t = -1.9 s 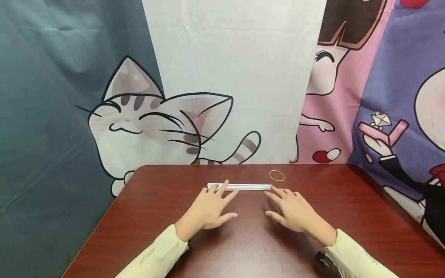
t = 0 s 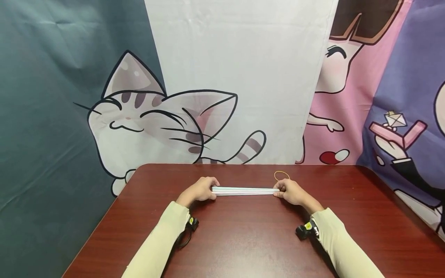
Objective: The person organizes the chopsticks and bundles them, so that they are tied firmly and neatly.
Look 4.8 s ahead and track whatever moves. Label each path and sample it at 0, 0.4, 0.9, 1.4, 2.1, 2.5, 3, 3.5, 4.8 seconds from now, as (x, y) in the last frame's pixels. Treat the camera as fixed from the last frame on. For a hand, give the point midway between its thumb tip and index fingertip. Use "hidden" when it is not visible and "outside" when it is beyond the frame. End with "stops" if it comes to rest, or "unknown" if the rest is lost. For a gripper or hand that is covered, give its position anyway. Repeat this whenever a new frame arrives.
bundle of white chopsticks: (245, 191) (244, 193) (244, 196) (244, 195) (245, 194) (246, 187) (248, 185) (251, 184) (250, 179)
left hand: (215, 193) (215, 197) (214, 200) (213, 200) (212, 200) (215, 192) (221, 189) (226, 186) (224, 186)
right hand: (274, 195) (274, 195) (274, 198) (273, 199) (274, 197) (273, 195) (271, 192) (267, 186) (273, 177)

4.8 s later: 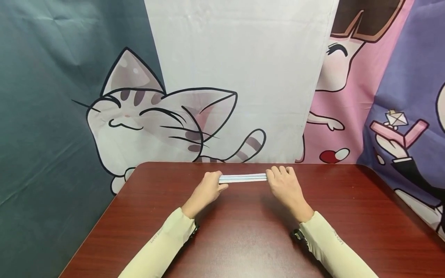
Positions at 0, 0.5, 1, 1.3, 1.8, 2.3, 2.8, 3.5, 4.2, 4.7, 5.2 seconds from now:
bundle of white chopsticks: (249, 178) (250, 171) (250, 164) (250, 162) (253, 159) (248, 160) (251, 159) (250, 159) (249, 158) (245, 155) (242, 153)
left hand: (223, 185) (222, 168) (227, 162) (223, 158) (228, 156) (225, 155) (228, 154) (227, 154) (224, 154) (221, 153) (218, 152)
right hand: (273, 176) (279, 168) (273, 160) (272, 159) (275, 155) (257, 159) (263, 157) (261, 156) (261, 156) (280, 148) (289, 151)

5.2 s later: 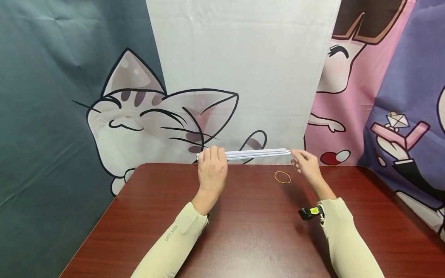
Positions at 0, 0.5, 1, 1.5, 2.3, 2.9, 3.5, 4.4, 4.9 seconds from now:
bundle of white chopsticks: (243, 154) (245, 155) (246, 155) (246, 156) (246, 156) (250, 162) stops
yellow rubber band: (282, 177) (282, 177) (283, 177) (292, 171) (290, 152) (271, 162) (274, 162) (275, 153) (273, 155)
left hand: (220, 153) (221, 154) (222, 155) (222, 156) (222, 156) (229, 160) (230, 162) (226, 161) (225, 161)
right hand: (291, 152) (290, 178) (291, 182) (296, 164) (290, 150) (272, 165) (273, 161) stops

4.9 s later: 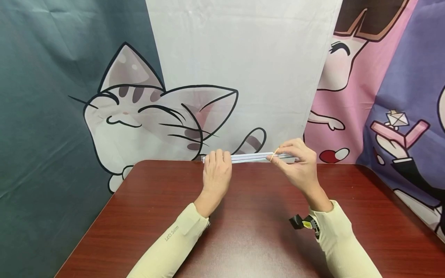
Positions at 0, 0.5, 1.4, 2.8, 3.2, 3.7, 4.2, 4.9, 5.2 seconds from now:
bundle of white chopsticks: (250, 158) (250, 157) (244, 152) (247, 153) (247, 152) (247, 152) (249, 156) (240, 150) (239, 148)
yellow rubber band: (274, 154) (273, 154) (284, 145) (284, 146) (280, 149) (280, 150) (276, 156) (267, 153) (268, 153)
left hand: (224, 159) (224, 158) (220, 155) (220, 152) (221, 152) (221, 152) (223, 153) (216, 152) (214, 151)
right hand: (273, 156) (281, 156) (281, 142) (280, 142) (278, 148) (275, 149) (273, 158) (258, 164) (262, 161)

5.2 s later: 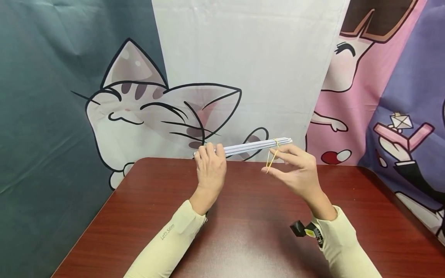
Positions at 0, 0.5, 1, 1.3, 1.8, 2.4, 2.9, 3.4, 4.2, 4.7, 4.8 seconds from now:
bundle of white chopsticks: (243, 148) (241, 146) (240, 147) (239, 148) (243, 153) (245, 152) (253, 158) (254, 166) stops
yellow rubber band: (273, 154) (281, 149) (286, 145) (286, 147) (290, 157) (286, 151) (282, 160) (274, 169) stops
left hand: (217, 150) (214, 147) (215, 145) (213, 146) (221, 147) (222, 149) (227, 153) (236, 160) (238, 163) stops
right hand: (266, 161) (279, 150) (287, 141) (287, 143) (281, 152) (289, 150) (280, 161) (278, 171) stops

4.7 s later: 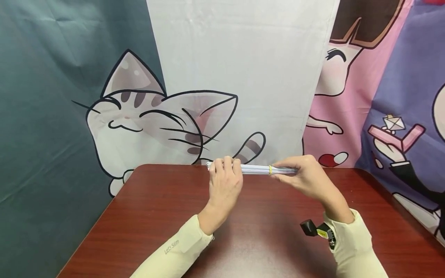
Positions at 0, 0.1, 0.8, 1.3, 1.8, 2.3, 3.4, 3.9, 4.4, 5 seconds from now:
bundle of white chopsticks: (252, 169) (252, 169) (254, 170) (254, 162) (255, 163) (261, 167) (255, 163) (258, 163) stops
yellow rubber band: (270, 170) (271, 171) (274, 170) (264, 161) (266, 162) (272, 166) (264, 163) (271, 164) (273, 168) (269, 164)
right hand: (274, 175) (273, 176) (273, 175) (266, 157) (271, 158) (279, 161) (272, 161) (275, 166) (283, 173) (282, 165)

